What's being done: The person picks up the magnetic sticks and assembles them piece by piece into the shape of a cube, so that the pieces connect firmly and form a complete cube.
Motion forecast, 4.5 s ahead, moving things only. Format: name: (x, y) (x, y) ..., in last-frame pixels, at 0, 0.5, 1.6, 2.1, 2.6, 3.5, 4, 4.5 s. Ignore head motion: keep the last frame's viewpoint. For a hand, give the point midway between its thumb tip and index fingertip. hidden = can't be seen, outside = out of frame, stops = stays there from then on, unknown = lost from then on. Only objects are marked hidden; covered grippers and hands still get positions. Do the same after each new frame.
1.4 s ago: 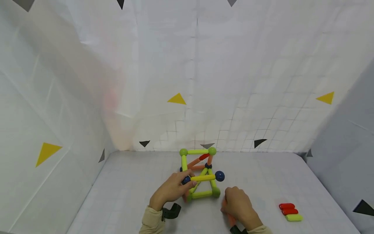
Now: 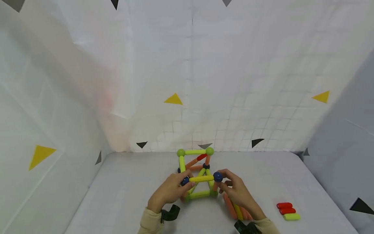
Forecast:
short red magnetic stick: (285, 205) (285, 205) (285, 205) (285, 205) (285, 205) (280, 201) (252, 178) (215, 188)
right hand: (220, 179) (219, 181) (218, 179) (229, 178) (285, 195) (281, 199) (255, 178) (221, 190)

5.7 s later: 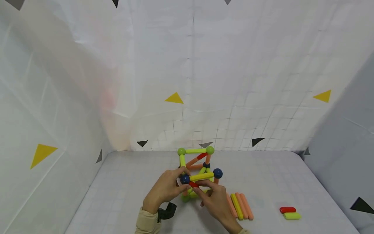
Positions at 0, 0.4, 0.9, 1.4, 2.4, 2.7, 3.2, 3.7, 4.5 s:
long orange magnetic stick: (231, 205) (228, 202) (225, 199) (222, 203) (205, 193) (204, 192) (202, 189) stops
right hand: (198, 186) (215, 190) (227, 204) (223, 205) (204, 191) (203, 189) (202, 187) (201, 186) (219, 186)

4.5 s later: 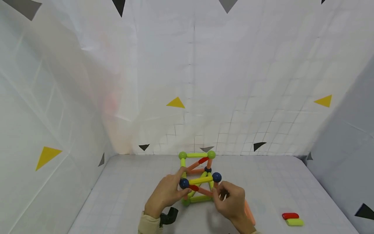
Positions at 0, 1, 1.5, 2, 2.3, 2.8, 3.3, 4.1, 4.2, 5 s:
long orange magnetic stick: (216, 186) (213, 195) (187, 186) (187, 186) (187, 186) (187, 186) (187, 186) (187, 186) (187, 186) hidden
long yellow magnetic stick: (239, 215) (239, 215) (239, 215) (239, 214) (239, 213) (234, 191) (226, 167) (201, 174) stops
left hand: (194, 183) (188, 189) (181, 173) (192, 169) (197, 173) (196, 176) stops
right hand: (220, 191) (214, 204) (197, 203) (234, 202) (235, 207) (235, 186) (234, 167) (210, 176) (211, 176) (219, 172)

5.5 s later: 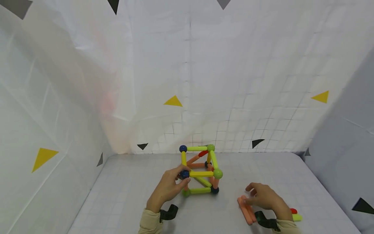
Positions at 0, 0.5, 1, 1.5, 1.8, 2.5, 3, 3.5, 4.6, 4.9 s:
long orange magnetic stick: (245, 211) (242, 212) (238, 210) (230, 208) (223, 199) (195, 187) (195, 187) (195, 185) stops
right hand: (247, 196) (242, 204) (238, 205) (233, 208) (225, 198) (198, 186) (196, 183) (198, 182) (244, 188) (278, 193)

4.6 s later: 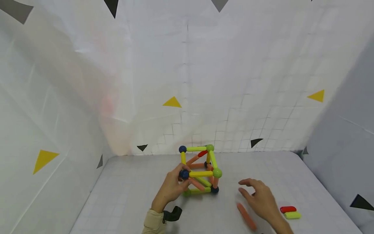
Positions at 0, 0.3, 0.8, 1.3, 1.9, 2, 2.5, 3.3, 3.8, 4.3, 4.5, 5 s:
short red magnetic stick: (288, 209) (288, 209) (283, 210) (277, 207) (226, 194) (219, 193) (209, 191) (207, 191) (213, 194) (209, 194) (209, 193) (208, 191)
right hand: (243, 187) (277, 191) (282, 203) (277, 206) (230, 195) (222, 194) (211, 191) (209, 191) (214, 195) (213, 193) (211, 192) (208, 190)

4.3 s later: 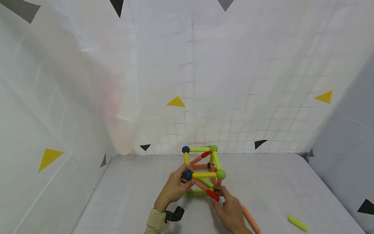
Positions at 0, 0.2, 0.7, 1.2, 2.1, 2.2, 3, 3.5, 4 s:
short red magnetic stick: (213, 195) (212, 194) (211, 192) hidden hidden hidden (211, 187) stops
long orange magnetic stick: (251, 220) (251, 220) (251, 220) (251, 220) (251, 220) (251, 220) (249, 219) (246, 172) hidden
right hand: (216, 194) (214, 194) (211, 191) (209, 187) (208, 186) (209, 187) (245, 208) (252, 166) unknown

